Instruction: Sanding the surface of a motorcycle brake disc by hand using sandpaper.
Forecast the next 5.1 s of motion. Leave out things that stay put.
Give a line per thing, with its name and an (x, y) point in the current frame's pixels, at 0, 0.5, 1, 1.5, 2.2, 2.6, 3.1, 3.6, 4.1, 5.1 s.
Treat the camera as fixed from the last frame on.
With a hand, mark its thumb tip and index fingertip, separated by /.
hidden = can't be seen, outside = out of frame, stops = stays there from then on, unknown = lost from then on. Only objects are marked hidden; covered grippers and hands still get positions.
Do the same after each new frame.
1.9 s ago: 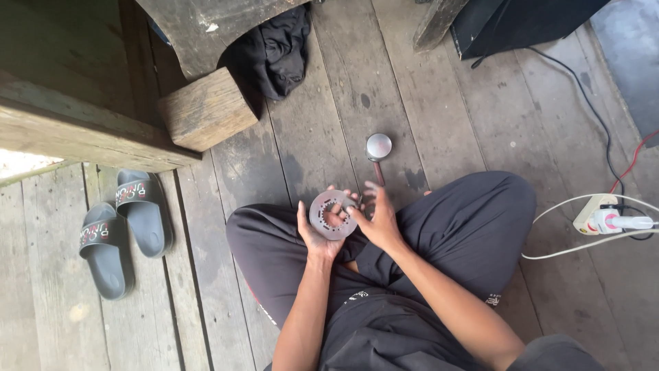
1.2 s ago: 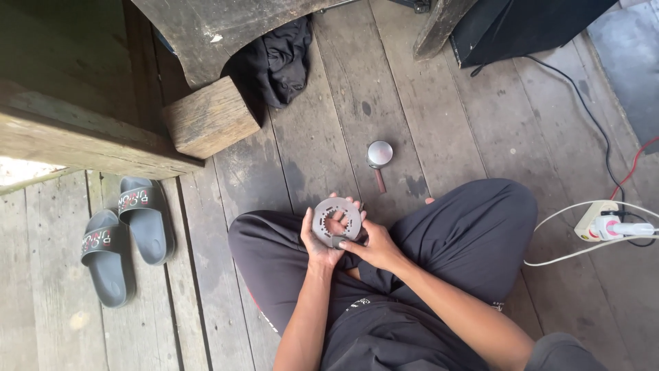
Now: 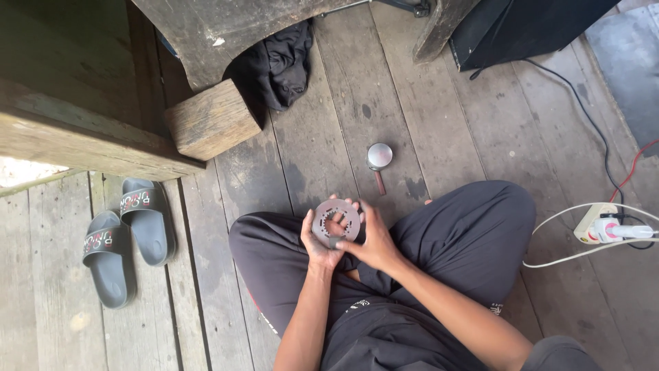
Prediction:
small dark piece of sandpaper: (336, 242) (344, 221) (344, 220) (345, 233) (346, 219) (347, 216) (347, 211) hidden hidden hidden
right hand: (336, 245)/(359, 200) (345, 228)/(371, 187) (347, 227)/(369, 190) (342, 236)/(343, 235) (351, 219)/(351, 220) (351, 238)/(344, 223) (336, 246)/(345, 215) (338, 271)/(345, 234) (334, 271)/(341, 235) (333, 275)/(342, 229)

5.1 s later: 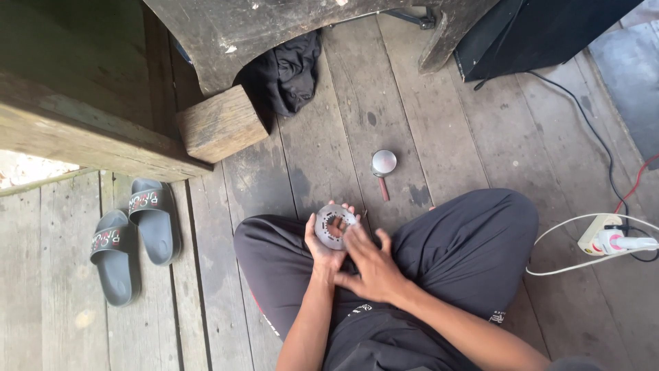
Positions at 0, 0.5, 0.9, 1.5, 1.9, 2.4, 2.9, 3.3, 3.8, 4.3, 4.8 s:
right hand: (334, 277)/(345, 232) (332, 286)/(340, 245) (337, 262)/(352, 229) (337, 284)/(341, 246) (333, 274)/(346, 238) (332, 274)/(347, 235) (339, 267)/(352, 232) (336, 277)/(344, 240) (334, 272)/(343, 240) (333, 275)/(339, 243) (335, 280)/(340, 243)

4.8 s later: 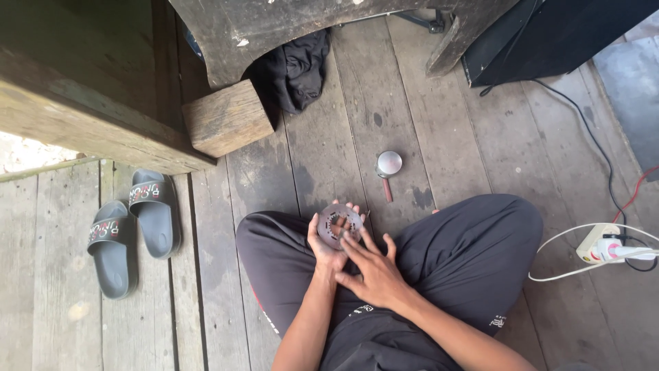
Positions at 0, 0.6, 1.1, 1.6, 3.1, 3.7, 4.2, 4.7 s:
right hand: (337, 278)/(343, 241) (346, 261)/(356, 228) (343, 256)/(355, 227) (344, 260)/(355, 229) (334, 285)/(341, 246) (346, 258)/(347, 232) (337, 289)/(348, 246) (331, 275)/(343, 239)

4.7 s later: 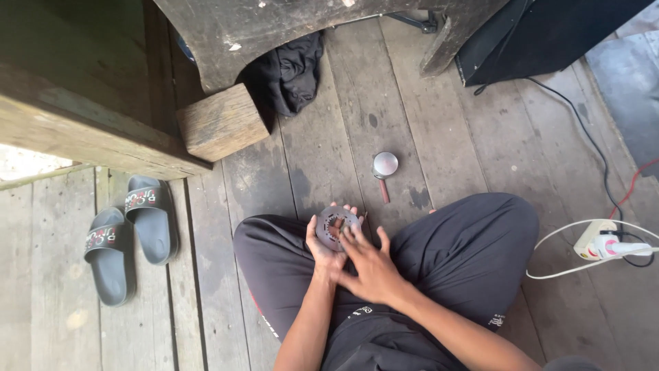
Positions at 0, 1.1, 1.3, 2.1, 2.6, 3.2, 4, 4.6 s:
ring-shaped metal brake disc: (338, 228) (338, 239) (341, 237) (349, 232) (353, 239) (357, 245) (356, 246) (367, 246)
small dark piece of sandpaper: hidden (343, 242) (349, 232) (354, 228) (365, 240) (352, 242) (348, 246) (375, 226)
left hand: (313, 215)/(333, 203) (312, 227)/(337, 212) (316, 224)/(341, 211) (326, 218)/(349, 206) (329, 222)/(356, 212) (343, 215)/(367, 220) (343, 211)/(367, 220) (354, 222)/(369, 230)
right hand: (329, 273)/(340, 237) (339, 288)/(340, 249) (343, 274)/(347, 239) (343, 268)/(354, 236) (363, 245)/(357, 234) (349, 246)/(348, 230) (343, 256)/(345, 237) (364, 229)/(366, 217)

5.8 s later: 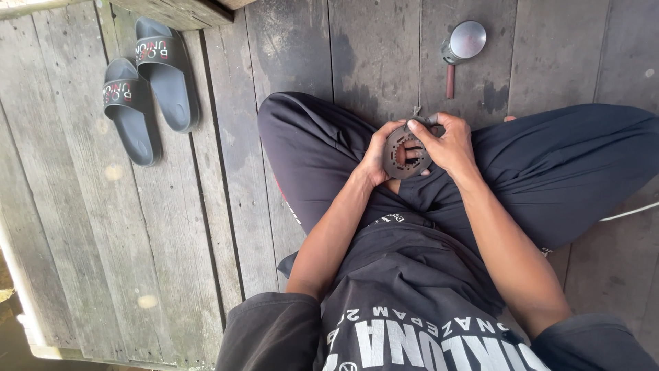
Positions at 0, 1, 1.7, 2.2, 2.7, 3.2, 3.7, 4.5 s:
small dark piece of sandpaper: (426, 125) (426, 126) (442, 110) (451, 112) (427, 121) (423, 116) (423, 128) (427, 128)
left hand: (404, 116)/(425, 130) (407, 116)/(427, 129) (399, 104)/(425, 114) (392, 108)/(419, 114) (392, 107)/(418, 112) (395, 110)/(417, 117) (405, 114)/(423, 129) (406, 115)/(422, 132)
right hand: (411, 126)/(420, 133) (417, 127)/(420, 129) (441, 106)/(435, 111) (433, 116)/(438, 102) (431, 115)/(430, 119) (419, 117)/(426, 109) (411, 125)/(416, 123) (411, 123)/(419, 128)

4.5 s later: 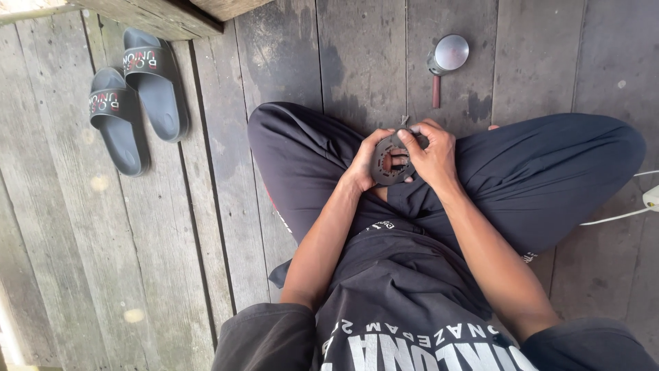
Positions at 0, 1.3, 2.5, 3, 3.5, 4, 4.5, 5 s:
small dark piece of sandpaper: (415, 137) (413, 127) (392, 139) (399, 135) (384, 143) (378, 151) (388, 140) (387, 136)
left hand: (394, 125)/(410, 140) (386, 122)/(413, 142) (382, 125)/(399, 141) (383, 122)/(401, 139) (380, 123)/(398, 139) (382, 121)/(396, 140) (380, 127)/(394, 143) (377, 122)/(394, 138)
right hand: (399, 132)/(407, 137) (402, 128)/(410, 119) (379, 142)/(404, 113) (390, 133)/(422, 107) (375, 145)/(403, 112) (371, 155)/(400, 118) (380, 144)/(414, 107) (376, 141)/(414, 107)

